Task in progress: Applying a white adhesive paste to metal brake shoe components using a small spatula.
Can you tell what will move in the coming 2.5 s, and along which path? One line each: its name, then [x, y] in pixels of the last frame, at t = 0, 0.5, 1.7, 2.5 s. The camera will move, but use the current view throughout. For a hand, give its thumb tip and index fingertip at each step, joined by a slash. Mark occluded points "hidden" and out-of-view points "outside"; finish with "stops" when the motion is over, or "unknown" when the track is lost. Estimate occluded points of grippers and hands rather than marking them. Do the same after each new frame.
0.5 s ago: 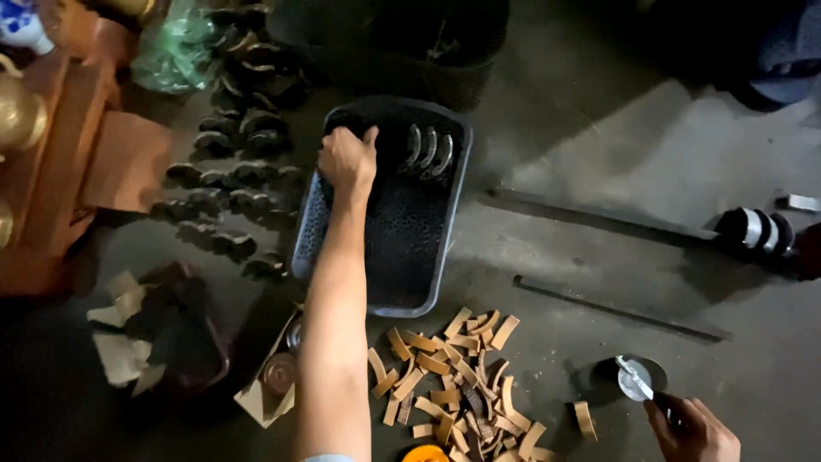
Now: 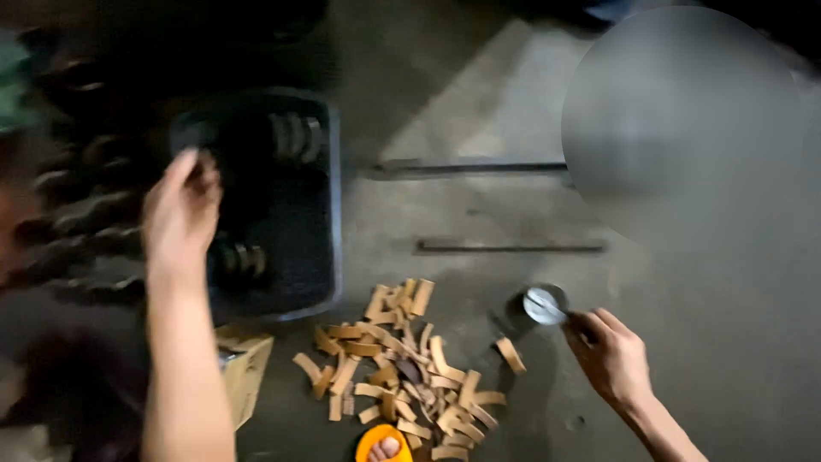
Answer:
small metal spatula: [559, 314] [612, 317] [626, 359] [678, 303]
curved metal brake shoe: [201, 173] [539, 305] [597, 333] [602, 345]
left hand: [191, 162]/[194, 157] [543, 344]/[542, 338] [597, 379]/[595, 360] [586, 385]/[598, 368]
right hand: [569, 331]/[571, 318] [628, 338]/[622, 366] [656, 370]/[644, 379] [691, 331]/[668, 339]

